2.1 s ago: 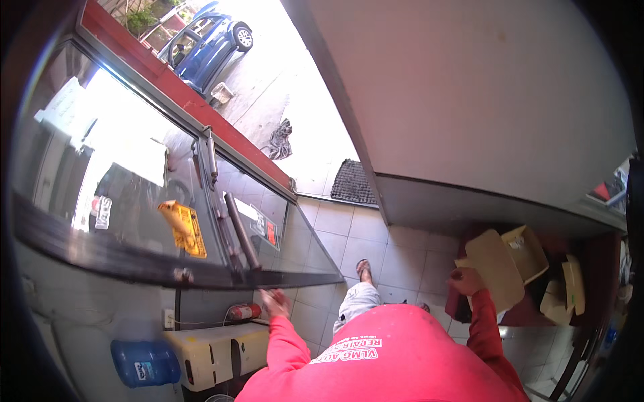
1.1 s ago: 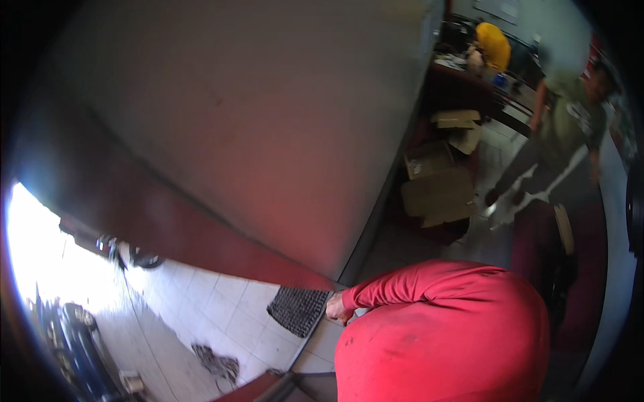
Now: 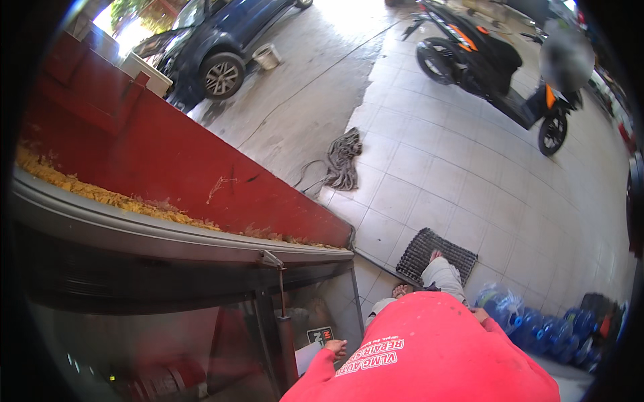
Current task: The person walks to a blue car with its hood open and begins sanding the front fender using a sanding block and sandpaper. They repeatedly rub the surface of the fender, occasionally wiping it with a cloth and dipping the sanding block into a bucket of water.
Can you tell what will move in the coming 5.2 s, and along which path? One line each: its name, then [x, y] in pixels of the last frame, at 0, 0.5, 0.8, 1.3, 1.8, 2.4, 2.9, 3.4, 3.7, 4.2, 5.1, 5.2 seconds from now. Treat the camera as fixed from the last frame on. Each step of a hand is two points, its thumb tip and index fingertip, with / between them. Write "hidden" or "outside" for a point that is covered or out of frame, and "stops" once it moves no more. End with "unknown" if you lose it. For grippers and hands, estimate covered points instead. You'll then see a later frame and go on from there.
left hand: [346, 339]/[345, 344] [393, 249]/[386, 247] [385, 217]/[381, 220] [353, 152]/[352, 157] [328, 125]/[330, 133] [281, 126]/[285, 131] [228, 108]/[228, 110] [224, 125]/[226, 124] [203, 134]/[205, 136] [164, 145]/[165, 147] [147, 156]/[148, 158] [141, 151]/[143, 152]
right hand: [465, 312]/[466, 313] [455, 187]/[461, 193] [428, 153]/[436, 158] [431, 113]/[434, 118] [366, 73]/[369, 74] [295, 67]/[297, 69] [274, 75]/[278, 75] [204, 88]/[208, 86] [198, 102]/[204, 100] [170, 114]/[174, 113] [153, 90]/[151, 85] [154, 89]/[153, 85]

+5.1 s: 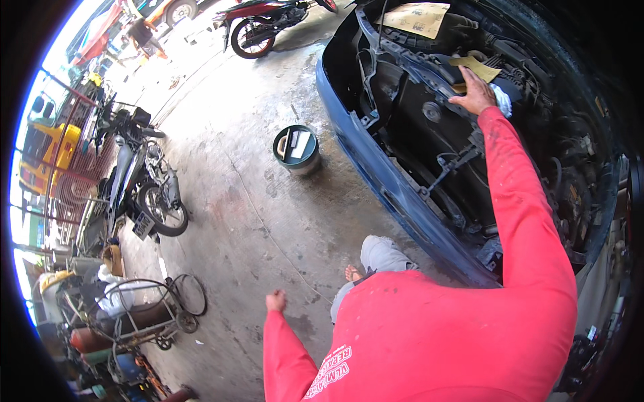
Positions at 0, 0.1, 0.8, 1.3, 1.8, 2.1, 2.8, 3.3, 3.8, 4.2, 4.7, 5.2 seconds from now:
black sanding block wrapped in sandpaper: [458, 76] [463, 81] [414, 62] [279, 89] [255, 87] [241, 101] [254, 93] [257, 94] [291, 112] [301, 128] [333, 66] [338, 60]
left hand: [283, 290]/[284, 293] [256, 255]/[257, 254] [315, 93]/[317, 82] [266, 70]/[283, 75] [247, 73]/[263, 79] [240, 86]/[248, 92] [250, 77]/[262, 84] [254, 80]/[260, 84] [293, 106]/[289, 109] [307, 126]/[302, 124] [322, 61]/[327, 55] [332, 52]/[332, 44]
right hand: [453, 97]/[461, 64] [458, 96]/[463, 72] [403, 42]/[413, 36] [282, 60]/[286, 67] [335, 17]/[347, 8] [382, 19]/[397, 31] [378, 20]/[388, 32] [382, 19]/[395, 30] [379, 1]/[399, 7] outside [366, 0]/[388, 1] outside

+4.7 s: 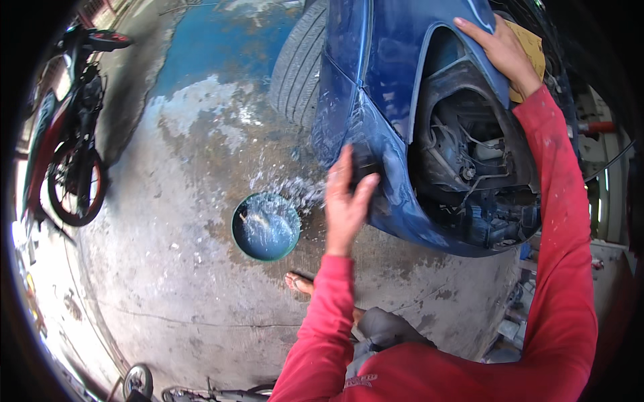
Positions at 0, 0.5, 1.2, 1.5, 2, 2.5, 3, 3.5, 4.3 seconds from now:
black sanding block wrapped in sandpaper: [362, 171] [376, 160] [359, 116] [393, 194] [367, 176] [363, 135] [362, 107] [379, 141] [357, 110]
left hand: [371, 193]/[346, 164] [394, 169]/[364, 142] [381, 125]/[349, 102] [408, 191]/[380, 161] [385, 171]/[353, 151] [381, 145]/[351, 120] [382, 122]/[354, 93] [393, 158]/[369, 125] [382, 132]/[353, 105]
right hand: [455, 19]/[469, 12] [444, 3]/outside [441, 3]/[452, 2] [444, 5]/[458, 1] [446, 2]/[452, 2] [448, 2]/[452, 4] [448, 7]/[462, 3] [448, 4]/outside [446, 6]/outside

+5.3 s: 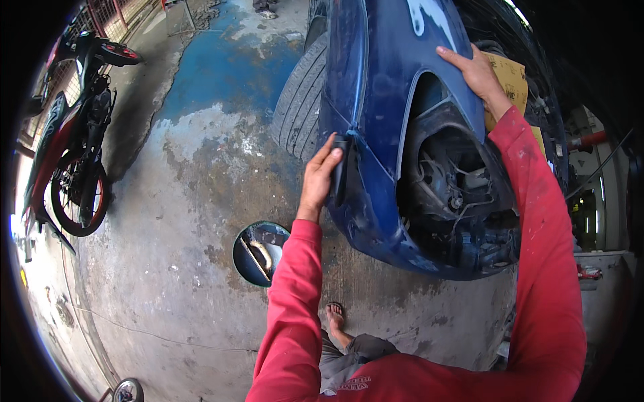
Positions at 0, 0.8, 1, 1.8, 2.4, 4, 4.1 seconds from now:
black sanding block wrapped in sandpaper: [339, 171] [268, 252] [280, 268] [274, 258] [267, 255] [293, 265] [288, 261]
left hand: [329, 158]/[326, 145] [272, 249]/[271, 250] [281, 260]/[272, 262] [267, 247]/[262, 253] [256, 243]/[256, 246] [273, 271]/[263, 264] [266, 266]/[264, 262]
right hand: [439, 51]/[450, 47] [338, 159]/[329, 137] [279, 264]/[280, 255] [278, 276]/[278, 270] [275, 318]/[271, 314] [298, 259]/[289, 263] [291, 257]/[282, 261]

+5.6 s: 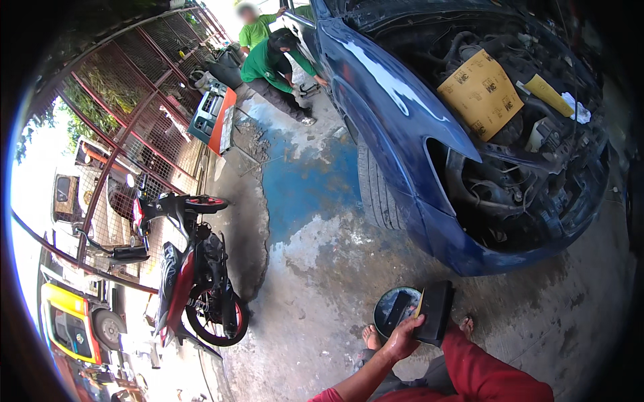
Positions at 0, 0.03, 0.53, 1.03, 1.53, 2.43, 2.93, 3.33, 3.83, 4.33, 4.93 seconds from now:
black sanding block wrapped in sandpaper: [433, 313] [431, 311] [414, 311] [411, 302] [393, 293] [397, 279] [433, 193] [399, 142] [405, 149] [416, 168] [432, 202]
blue-gray cloth: hidden hidden [435, 322] [428, 314] [417, 291] [428, 137] [416, 97] [416, 99] [414, 99] [412, 94] [411, 94]
left hand: [419, 318]/[429, 314] [418, 316]/[429, 313] [410, 312]/[407, 308] [420, 308]/[402, 293] [373, 300]/[397, 293] [392, 274]/[392, 263] [445, 208]/[421, 192] [416, 154]/[393, 144] [421, 154]/[395, 144] [424, 165]/[400, 153] [440, 192]/[414, 181]
right hand: [435, 298]/[419, 301] [435, 296]/[419, 300] [434, 303]/[422, 306] [421, 297]/[416, 301] [405, 291]/[399, 286] [439, 148]/[422, 137] [421, 93]/[419, 75] [426, 97]/[423, 75] [410, 104]/[417, 75] [415, 94]/[416, 69] [406, 100]/[414, 66]

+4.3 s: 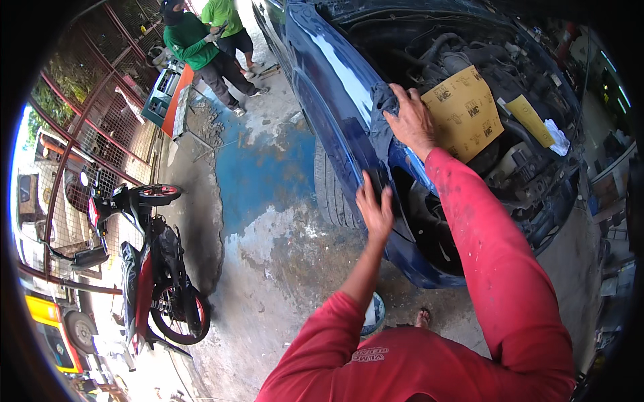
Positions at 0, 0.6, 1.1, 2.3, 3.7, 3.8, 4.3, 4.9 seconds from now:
black sanding block wrapped in sandpaper: [377, 189] [392, 227] [379, 213] [367, 165] [337, 104] [353, 141] [358, 145] [379, 188]
blue-gray cloth: [383, 113] [382, 114] [380, 121] [380, 101] [368, 94] stops
left hand: [386, 186]/[361, 171] [401, 217]/[374, 203] [397, 214]/[373, 213] [382, 177]/[354, 166] [352, 109]/[328, 106] [369, 140]/[341, 131] [373, 148]/[345, 138] [387, 173]/[358, 157]
right hand: [387, 114]/[393, 85] [376, 120]/[391, 81] [379, 112]/[391, 77] [376, 100]/[392, 74] [379, 101]/[368, 78] [378, 100]/[368, 77] [380, 100]/[369, 76] [375, 92]/[371, 69]

